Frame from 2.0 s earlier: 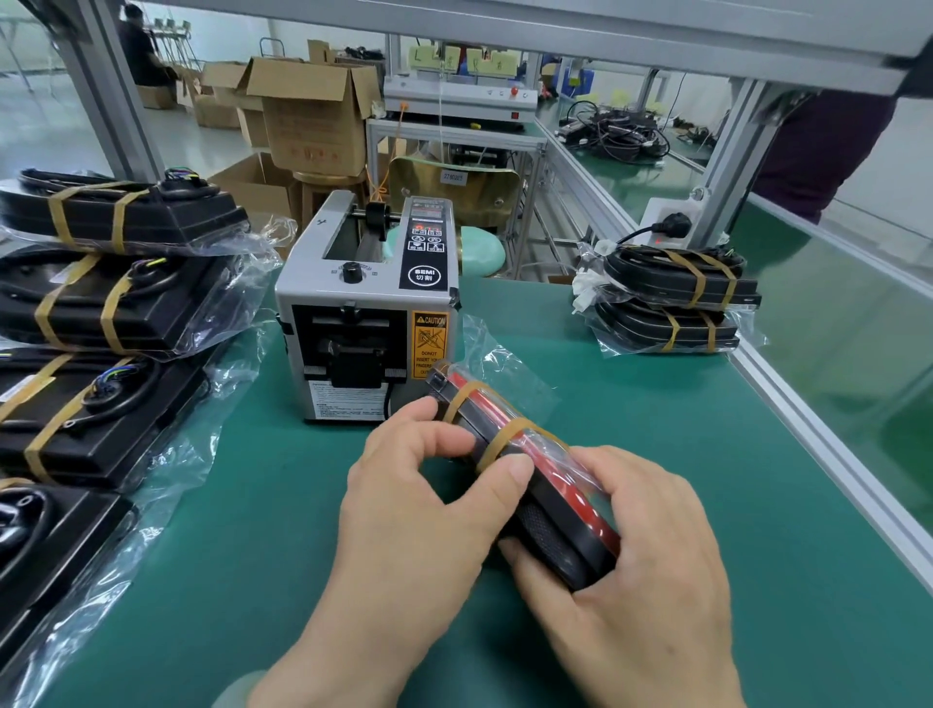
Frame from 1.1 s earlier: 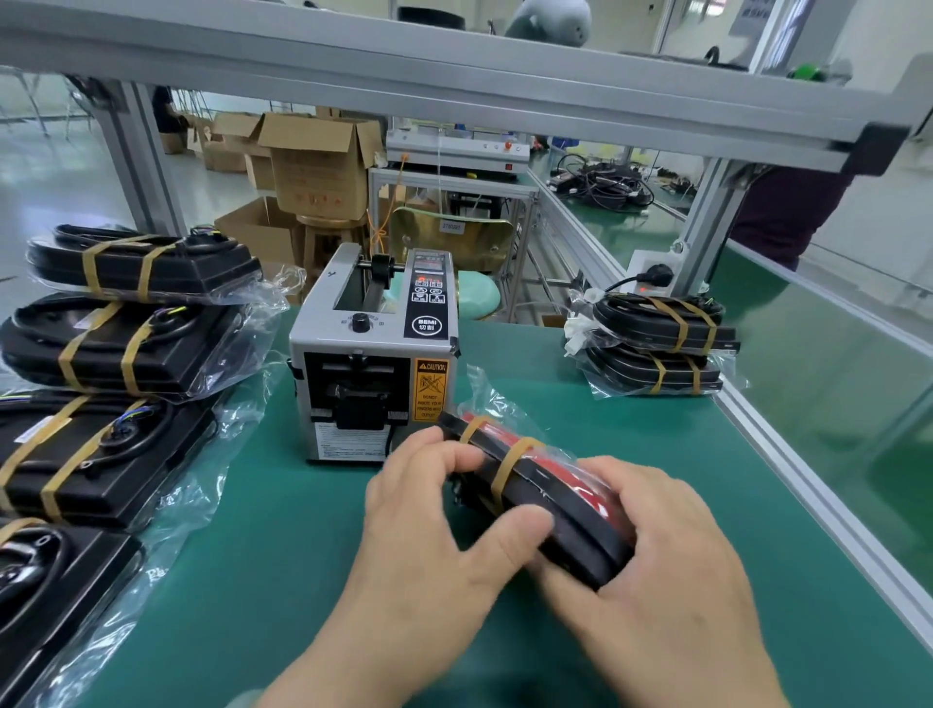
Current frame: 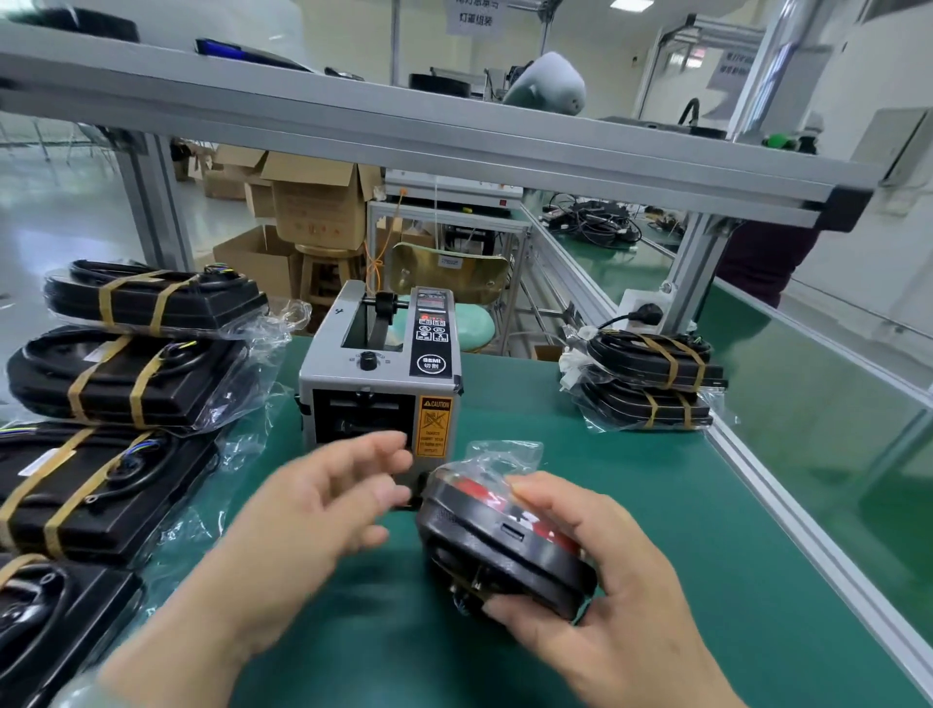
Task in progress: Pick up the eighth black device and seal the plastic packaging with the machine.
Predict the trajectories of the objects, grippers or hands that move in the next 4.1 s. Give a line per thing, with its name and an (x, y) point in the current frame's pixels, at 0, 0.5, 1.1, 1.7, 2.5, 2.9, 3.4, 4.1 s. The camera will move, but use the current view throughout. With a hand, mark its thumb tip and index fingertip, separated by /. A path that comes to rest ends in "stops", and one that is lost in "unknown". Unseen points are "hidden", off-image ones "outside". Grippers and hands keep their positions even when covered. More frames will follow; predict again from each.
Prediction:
black lamp device with rubber bands and plastic wrap: (506, 540) (499, 528) (499, 519) (514, 543) stops
left hand: (400, 483)/(406, 439) (355, 411)/(365, 427) (349, 422)/(359, 430) (464, 550)/(467, 551) (482, 550)/(486, 575) (485, 558)/(486, 569) (483, 536)/(492, 578) (486, 536)/(485, 569)
right hand: (486, 612)/(511, 475) (478, 595)/(499, 467) (474, 585)/(493, 457) (492, 573)/(514, 491) (487, 573)/(505, 494) (490, 571)/(505, 491) (492, 570)/(514, 487) (488, 571)/(507, 490)

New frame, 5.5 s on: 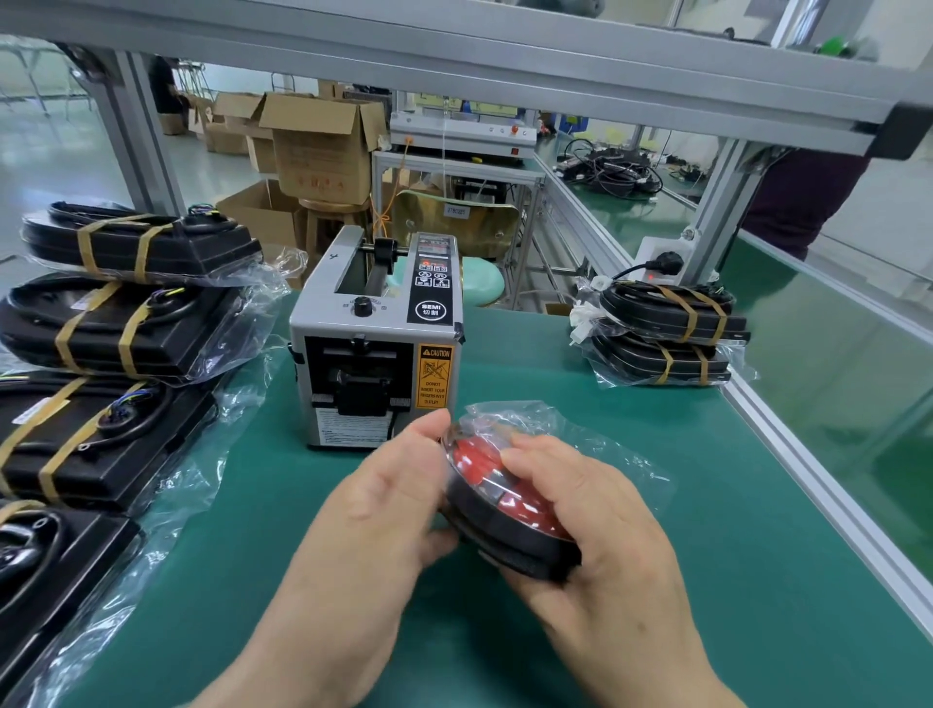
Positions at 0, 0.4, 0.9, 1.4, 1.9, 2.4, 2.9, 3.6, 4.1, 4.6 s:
black lamp device with rubber bands and plastic wrap: (506, 501) (462, 496) (487, 516) (485, 510) (472, 477) (468, 478) (470, 475) (478, 493) stops
left hand: (471, 442)/(464, 410) (481, 566)/(432, 416) (427, 468)/(419, 426) (459, 409)/(461, 434) (359, 378)/(363, 385) (352, 362)/(349, 375) (377, 393)/(384, 413) (448, 454)/(461, 476) (455, 448)/(469, 469) (458, 454)/(471, 455)
right hand: (485, 535)/(497, 445) (428, 601)/(463, 377) (504, 579)/(496, 466) (499, 570)/(476, 460) (470, 525)/(471, 423) (469, 521)/(474, 419) (475, 529)/(479, 431) (482, 581)/(489, 473) (482, 573)/(483, 463) (481, 573)/(489, 468)

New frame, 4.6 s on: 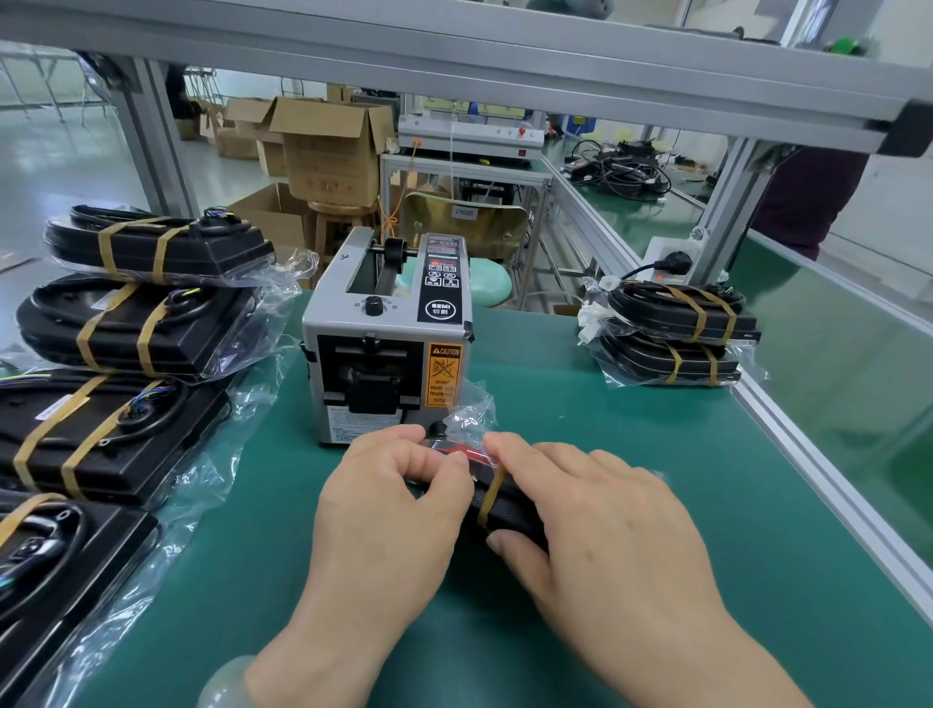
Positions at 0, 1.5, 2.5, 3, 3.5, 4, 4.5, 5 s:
black lamp device with rubber bands and plastic wrap: (493, 493) (492, 482) (546, 474) (546, 484) (546, 487) (545, 493) (532, 506) (544, 510)
left hand: (467, 450)/(480, 451) (496, 454)/(469, 418) (421, 406)/(411, 395) (371, 375)/(373, 385) (369, 357)/(366, 370) (356, 376)/(365, 389) (439, 455)/(454, 473) (518, 522)/(530, 531)
right hand: (491, 568)/(498, 464) (477, 504)/(485, 400) (542, 552)/(578, 435) (503, 538)/(557, 442) (506, 544)/(562, 440) (508, 547)/(563, 448) (493, 562)/(545, 455) (487, 566)/(542, 463)

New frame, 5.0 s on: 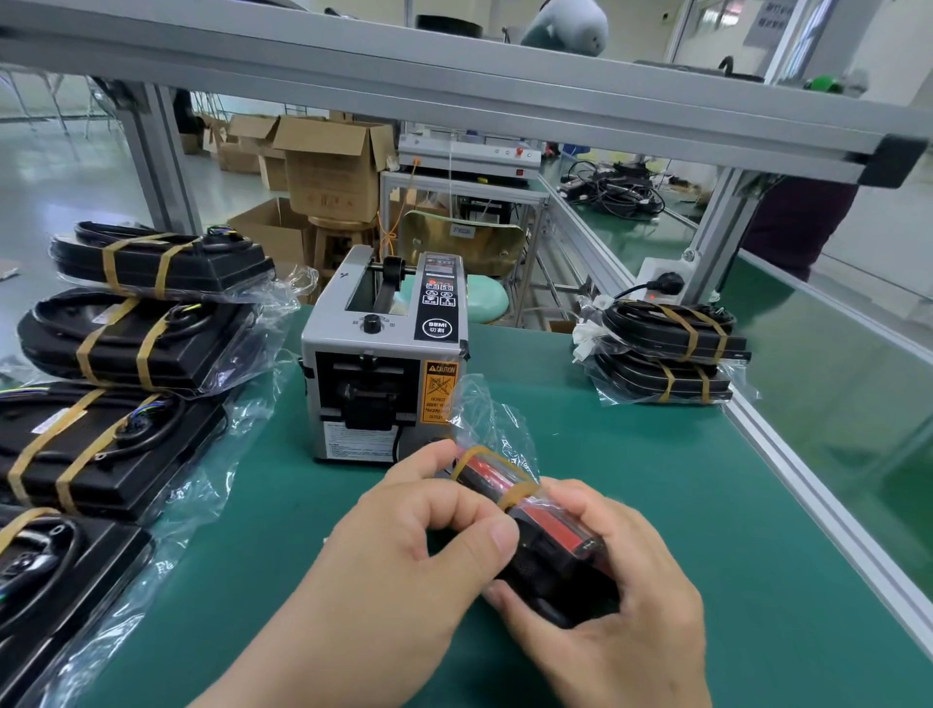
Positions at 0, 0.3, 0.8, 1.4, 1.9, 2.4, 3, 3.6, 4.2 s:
black lamp device with rubber bands and plastic wrap: (536, 528) (535, 530) (536, 528) (533, 530) (535, 527) (536, 528) (536, 527) (583, 516) (582, 507)
left hand: (510, 541)/(522, 550) (529, 540)/(532, 569) (540, 548)/(552, 559) (534, 549)/(551, 544) (544, 555)/(548, 540) (532, 537)/(513, 527) (530, 498)/(507, 503) (375, 403)/(365, 376) (436, 439)/(430, 438)
right hand: (480, 585)/(535, 481) (481, 575)/(537, 482) (481, 567)/(533, 485) (483, 568)/(532, 486) (489, 568)/(534, 484) (484, 574)/(535, 484) (484, 583)/(532, 480) (691, 528)/(688, 464) (700, 457)/(624, 467)

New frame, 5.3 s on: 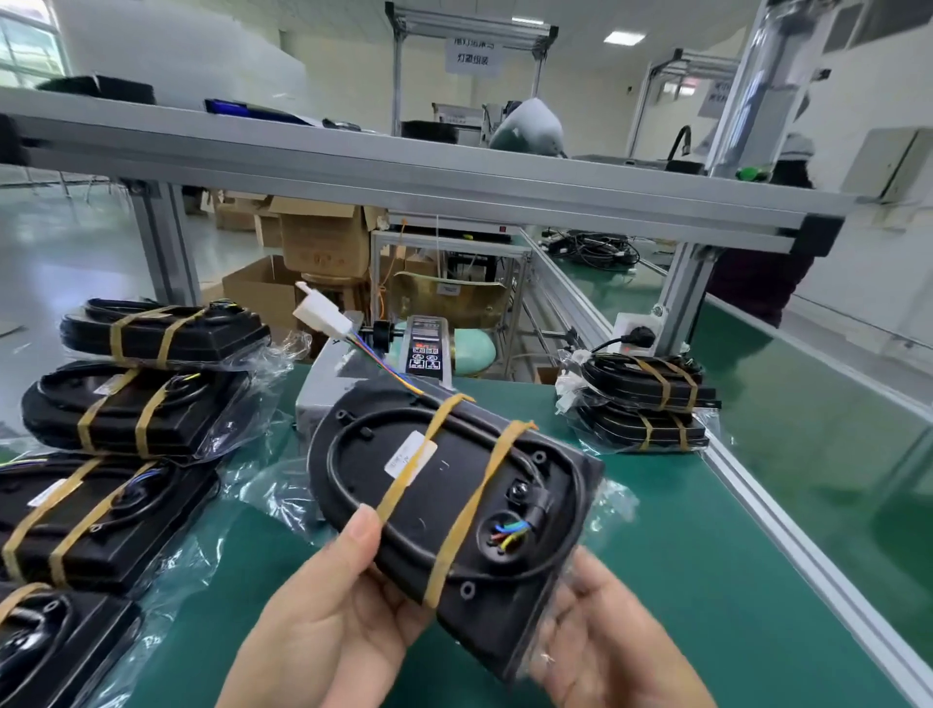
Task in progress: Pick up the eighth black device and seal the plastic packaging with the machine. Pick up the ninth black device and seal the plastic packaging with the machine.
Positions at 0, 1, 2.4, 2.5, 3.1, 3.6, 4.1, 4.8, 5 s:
black lamp device with rubber bands and plastic wrap: (452, 511) hidden (127, 484) stops
black lamp device with rubber bands and plastic wrap: (649, 382) (649, 382) hidden hidden hidden hidden hidden (536, 517) (548, 514)
right hand: (563, 559)/(506, 533) (524, 594)/(512, 596) unknown

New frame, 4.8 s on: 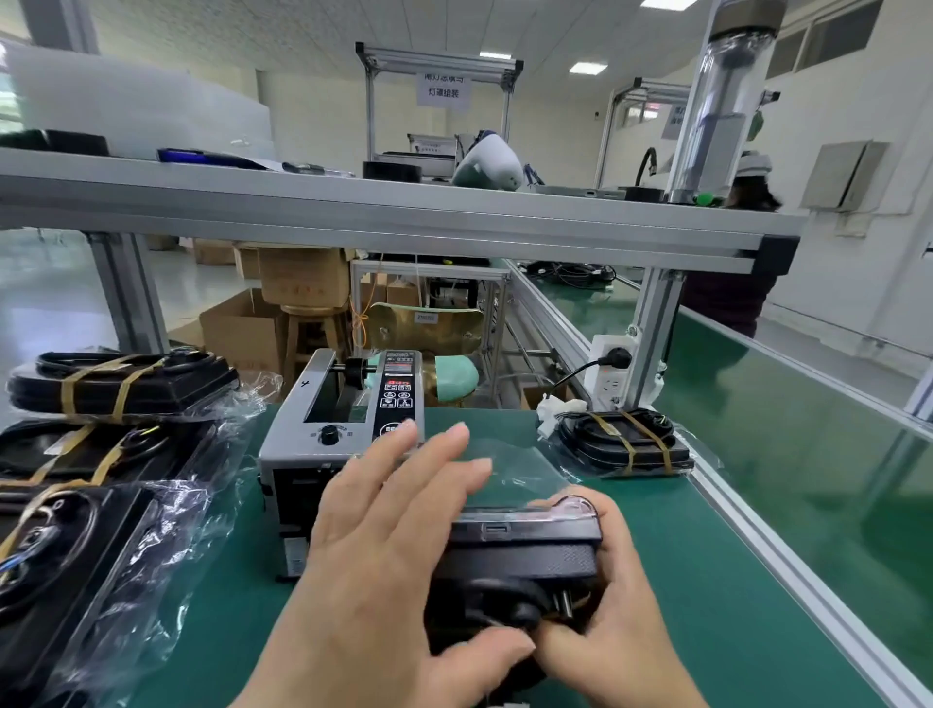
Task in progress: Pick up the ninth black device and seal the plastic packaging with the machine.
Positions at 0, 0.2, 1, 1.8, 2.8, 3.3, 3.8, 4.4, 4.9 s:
black lamp device with rubber bands and plastic wrap: (503, 577) (513, 576) (504, 562) (508, 550) (506, 552) (505, 550) (494, 562) stops
left hand: (536, 644)/(496, 465) (532, 688)/(515, 530) (468, 691)/(464, 483) (311, 537)/(329, 531) (328, 483)/(327, 496) (318, 498)/(325, 510) (449, 495)/(435, 509) (458, 510)/(476, 537) (463, 512)/(486, 524)
right hand: (517, 615)/(531, 516) (495, 625)/(560, 430) (510, 676)/(526, 518) (519, 588)/(542, 503) (515, 596)/(539, 512) (510, 601)/(536, 516) (497, 606)/(524, 518) (487, 607)/(519, 523) (492, 598)/(520, 515)

